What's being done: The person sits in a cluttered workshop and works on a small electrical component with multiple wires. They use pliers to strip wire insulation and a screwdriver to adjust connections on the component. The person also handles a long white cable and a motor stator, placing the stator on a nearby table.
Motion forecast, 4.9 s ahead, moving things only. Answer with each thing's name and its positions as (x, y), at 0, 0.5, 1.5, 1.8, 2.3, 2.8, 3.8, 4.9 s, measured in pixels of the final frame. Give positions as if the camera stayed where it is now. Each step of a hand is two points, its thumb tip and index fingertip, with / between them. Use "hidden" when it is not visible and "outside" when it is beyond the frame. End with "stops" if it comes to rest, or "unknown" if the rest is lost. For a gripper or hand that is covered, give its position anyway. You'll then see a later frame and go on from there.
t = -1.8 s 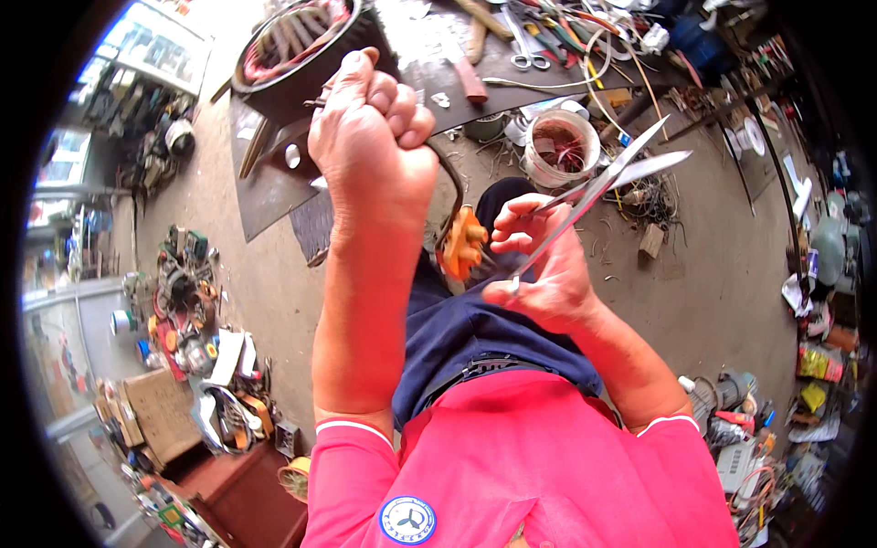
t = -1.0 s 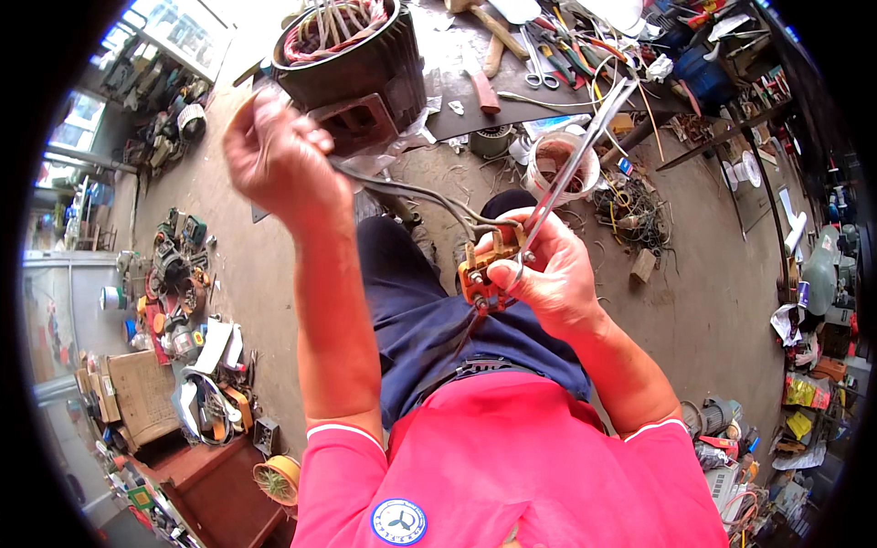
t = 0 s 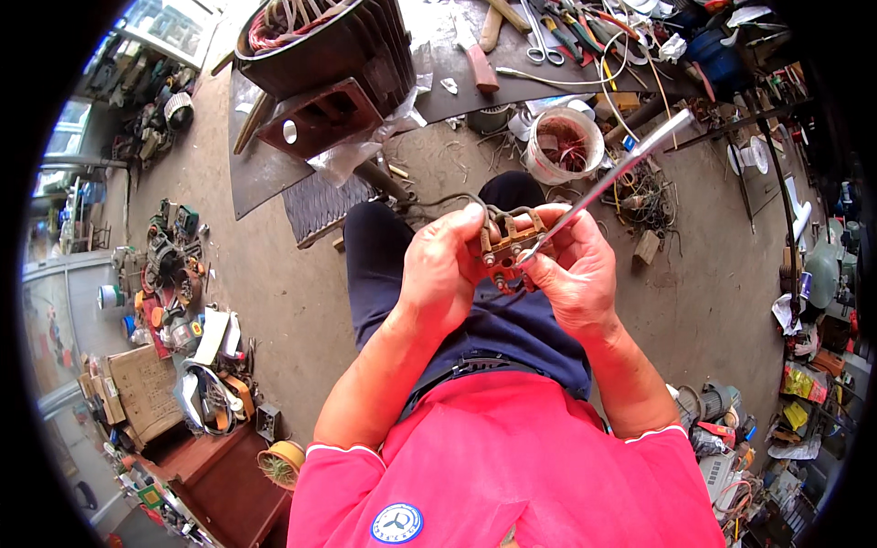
orange terminal block with wires: (511, 252) (534, 258) (511, 254) (545, 198) (537, 210) (523, 215) (614, 60) (547, 31)
long steel scissors: (592, 195) (591, 169) (558, 170) (615, 168) (601, 185) (594, 167) (684, 65) (460, 18)
left hand: (471, 211)/(495, 227) (490, 253)/(497, 230) (475, 220)/(478, 232) (506, 241)/(502, 222) (529, 256)/(524, 256) (535, 264)/(538, 254) (359, 194)/(328, 177) (216, 140)/(249, 141)
right hand: (526, 256)/(537, 211) (548, 230)/(546, 205) (526, 221)/(526, 207) (570, 187)/(573, 178) (571, 196)/(559, 194) (548, 213)/(552, 193) (629, 63)/(636, 40) (398, 26)/(411, 29)

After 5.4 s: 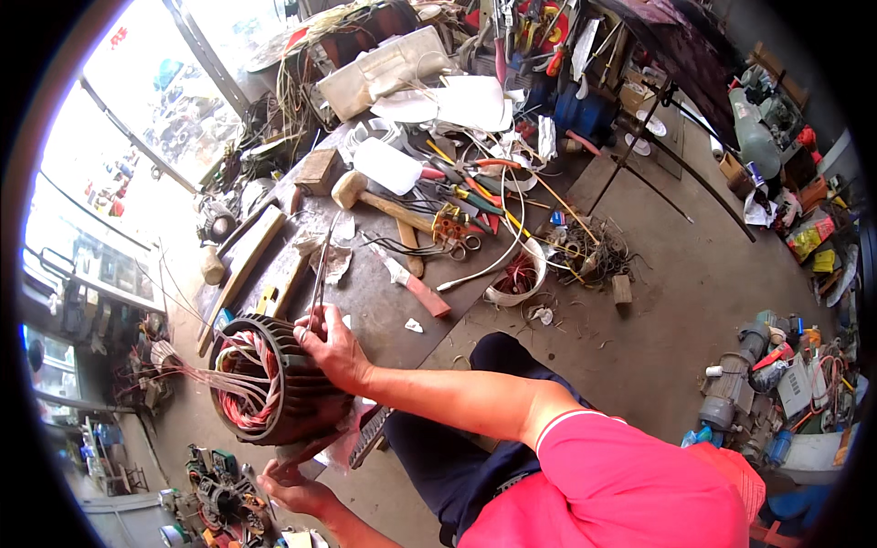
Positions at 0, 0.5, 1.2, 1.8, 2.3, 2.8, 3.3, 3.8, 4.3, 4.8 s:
long steel scissors: (321, 278) (347, 311) (452, 268) (397, 335) (380, 383) (377, 394) (437, 368) (603, 135) hidden hidden
left hand: (260, 481)/(272, 465) (501, 426)/(492, 408) (517, 382)/(515, 374) (543, 426)/(553, 415) (542, 432)/(563, 422) (555, 451)/(554, 431) (576, 426)/(583, 434) (627, 349)/(643, 362) (804, 234)/(813, 254) unknown
right hand: (298, 332)/(309, 315) (342, 366)/(336, 367) (435, 332)/(422, 332) (400, 424)/(384, 408) (411, 476)/(390, 456) (409, 490)/(401, 470) (465, 482)/(465, 459) (616, 202)/(594, 175) unknown

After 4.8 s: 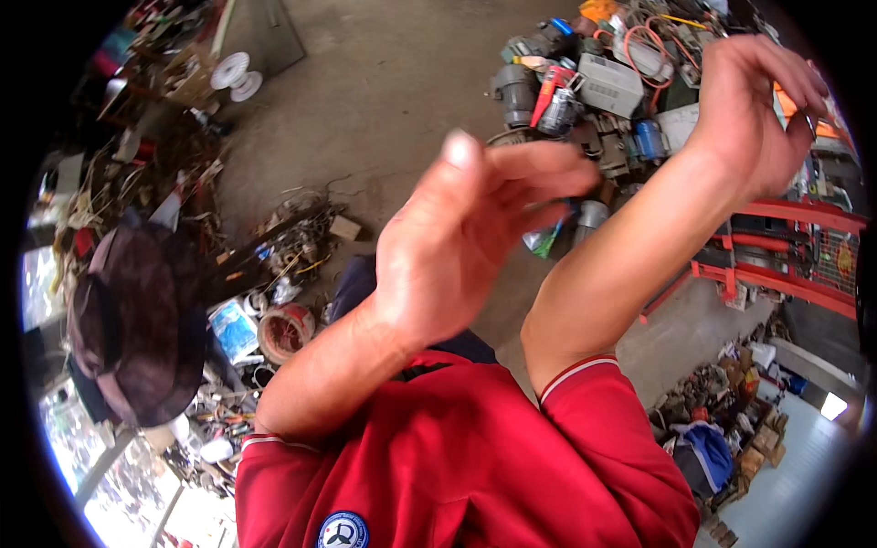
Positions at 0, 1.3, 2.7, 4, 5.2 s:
long steel scissors: hidden (408, 3) outside hidden outside
left hand: (469, 150)/(563, 158) (364, 105)/(371, 122) (202, 20)/(208, 18) (160, 19)/(163, 19) (144, 45)/(144, 48)

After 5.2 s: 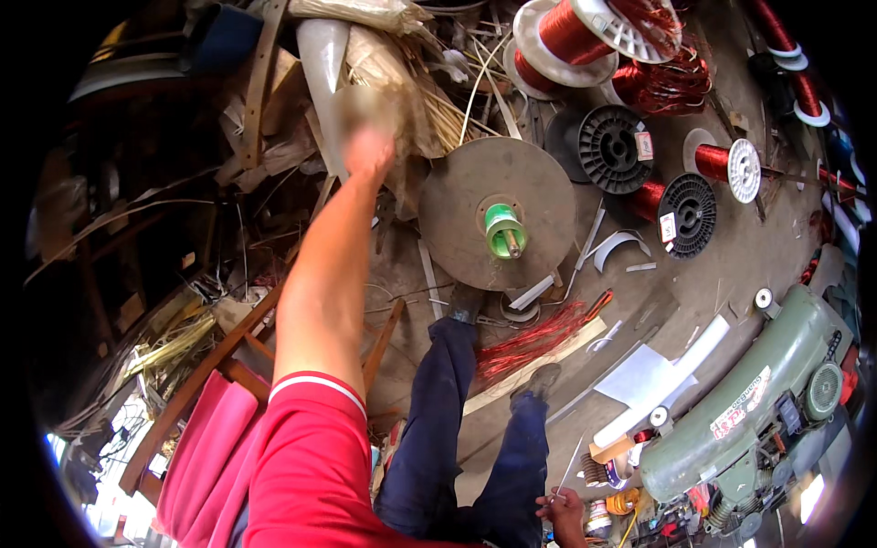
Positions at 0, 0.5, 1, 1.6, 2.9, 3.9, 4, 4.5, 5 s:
long steel scissors: (565, 475) (627, 470) outside outside outside outside outside outside outside
long pale yellow insulation sleeve: hidden (453, 299) outside outside outside outside outside outside outside
left hand: (381, 136)/(376, 142) (512, 393)/(520, 402) outside outside outside outside outside outside outside
right hand: (552, 497)/(551, 491) (597, 496)/(600, 490) outside outside outside outside outside outside outside

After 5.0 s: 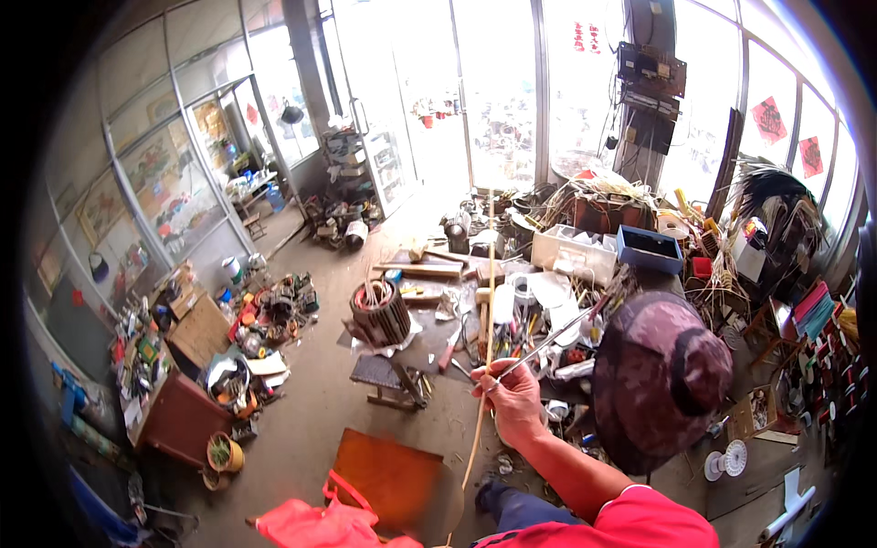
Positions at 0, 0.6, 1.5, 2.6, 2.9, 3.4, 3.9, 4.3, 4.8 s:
long steel scissors: (534, 351) (502, 328) (461, 368) (417, 410) (415, 408) (413, 411) (413, 413) (414, 411) (426, 418)
long pale yellow insulation sleeve: (489, 356) (489, 275) (462, 335) (445, 345) (442, 343) (438, 354) (437, 362) stops
left hand: (447, 547)/(449, 542) (446, 384)/(449, 389) (425, 393)/(425, 398) (405, 393)/(409, 396) (401, 394)/(406, 397) (400, 397)/(402, 400) (401, 400)/(403, 403) (401, 399)/(404, 402) (409, 390)/(415, 391)
right hand: (483, 373)/(490, 366) (483, 352)/(489, 354) (441, 385)/(451, 378) (413, 426)/(425, 426) (413, 424)/(424, 426) (417, 430)/(424, 430) (414, 428)/(425, 431) (418, 427)/(426, 429) (429, 435)/(434, 434)

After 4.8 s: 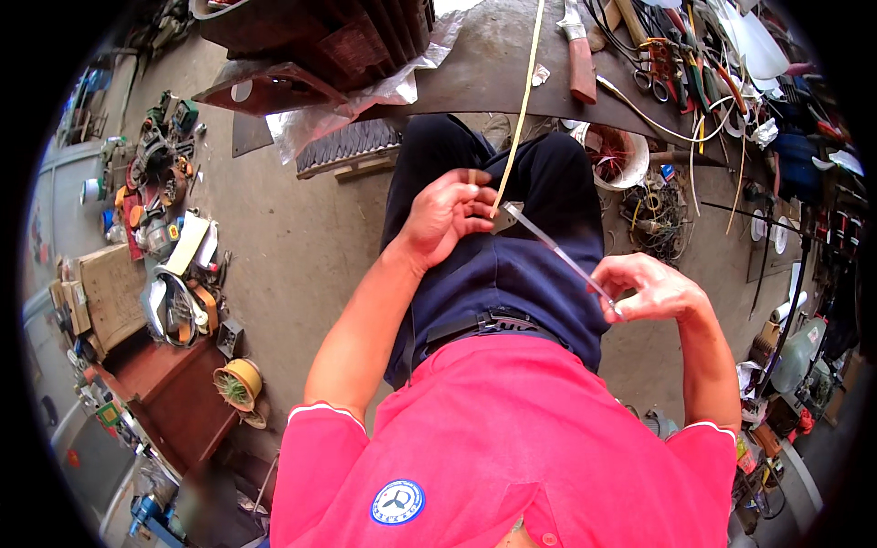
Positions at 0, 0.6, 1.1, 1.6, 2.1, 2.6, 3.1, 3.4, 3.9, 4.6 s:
long steel scissors: (562, 255) (535, 229) (550, 230) (589, 223) (543, 217) (570, 229) (552, 210) (545, 211) (580, 212) (555, 206)
long pale yellow insulation sleeve: (525, 103) (524, 97) (535, 96) (537, 81) (536, 86) (534, 76) (542, 83) (540, 82) (535, 73) (545, 82)
left hand: (474, 187)/(486, 181) (482, 199)/(488, 204) (477, 198)/(484, 198) (515, 173)/(523, 177) (496, 199)/(499, 198) (483, 169)/(491, 171) (498, 181)/(506, 183) (492, 188)/(498, 190) (493, 154)/(506, 157) (500, 178)/(503, 180)
right hand: (609, 316)/(597, 291) (581, 289)/(581, 265) (597, 285)/(590, 272) (625, 289)/(617, 272) (596, 276)/(595, 253) (617, 296)/(608, 278) (600, 277)/(599, 251) (594, 272)/(592, 251) (622, 283)/(615, 262) (602, 266)/(600, 247)

